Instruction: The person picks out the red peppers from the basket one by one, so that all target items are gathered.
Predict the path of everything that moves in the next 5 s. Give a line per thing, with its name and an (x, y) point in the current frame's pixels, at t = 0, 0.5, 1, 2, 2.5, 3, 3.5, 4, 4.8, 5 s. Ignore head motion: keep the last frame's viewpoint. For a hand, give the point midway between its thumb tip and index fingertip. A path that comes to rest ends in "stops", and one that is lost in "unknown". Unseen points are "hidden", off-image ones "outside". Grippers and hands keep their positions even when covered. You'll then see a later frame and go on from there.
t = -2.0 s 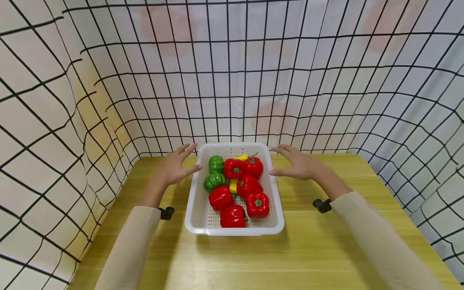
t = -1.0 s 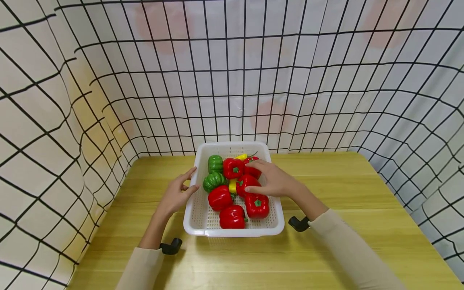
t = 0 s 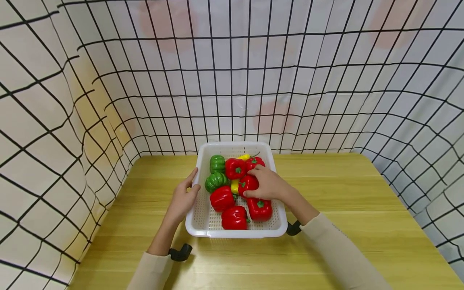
red bell pepper: (248, 185) (248, 185) (248, 183) (256, 171) (279, 160) (295, 163) (297, 168) stops
right hand: (249, 183) (248, 186) (249, 184) (258, 170) (284, 158) (301, 160) (302, 164) (303, 165) (307, 162) (305, 159)

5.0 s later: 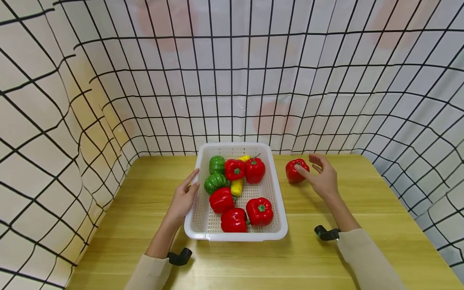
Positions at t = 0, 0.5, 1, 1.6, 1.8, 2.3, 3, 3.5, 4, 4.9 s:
red bell pepper: (234, 169) (234, 169) (234, 169) (234, 169) (235, 170) (235, 170) (241, 167) (254, 168) (282, 161) (328, 162)
right hand: (306, 160) (276, 157) (254, 161) (240, 170) (240, 170) (239, 170) (245, 168) (258, 167) (287, 160) (334, 160)

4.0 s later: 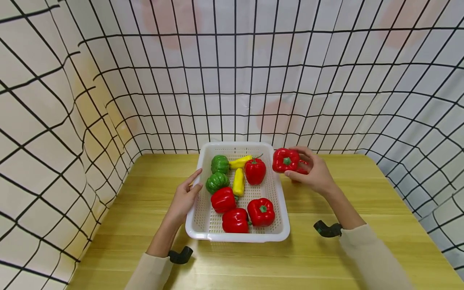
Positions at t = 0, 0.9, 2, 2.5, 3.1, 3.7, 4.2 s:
red bell pepper: (286, 160) (332, 162) (324, 170) stops
right hand: (291, 160) (338, 160) (332, 167) (334, 167) (339, 154) (298, 153) (271, 158)

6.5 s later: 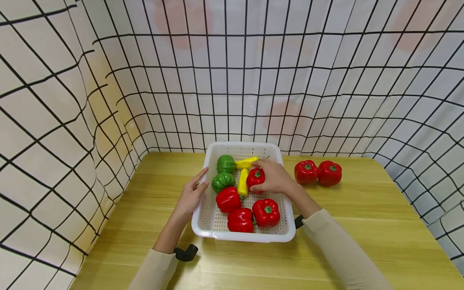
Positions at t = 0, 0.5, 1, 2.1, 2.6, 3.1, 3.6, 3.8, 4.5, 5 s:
red bell pepper: (256, 179) (256, 173) (262, 170) (312, 172) (317, 182) (314, 190) stops
right hand: (254, 176) (254, 173) (262, 168) (313, 168) (319, 179) (316, 188) (316, 189) (317, 188) (320, 187) (318, 178)

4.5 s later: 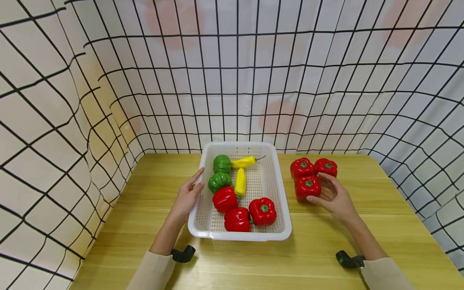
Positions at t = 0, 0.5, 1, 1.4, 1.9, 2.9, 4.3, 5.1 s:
red bell pepper: (262, 211) (262, 211) (262, 211) (262, 211) (262, 211) (262, 212) (263, 190) (291, 184)
right hand: (316, 185) (314, 176) (286, 181) (266, 187) (255, 199) (259, 214) (262, 188) (293, 181)

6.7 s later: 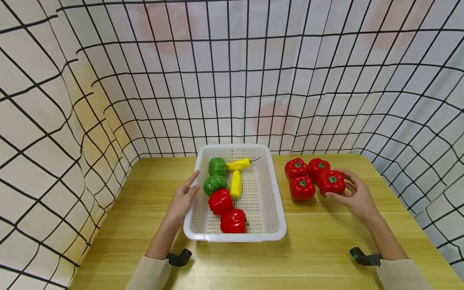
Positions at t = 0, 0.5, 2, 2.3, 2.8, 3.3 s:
red bell pepper: (331, 183) (327, 186) (322, 190) stops
right hand: (333, 181) (330, 183) (328, 168) (308, 167) (270, 177) (241, 189)

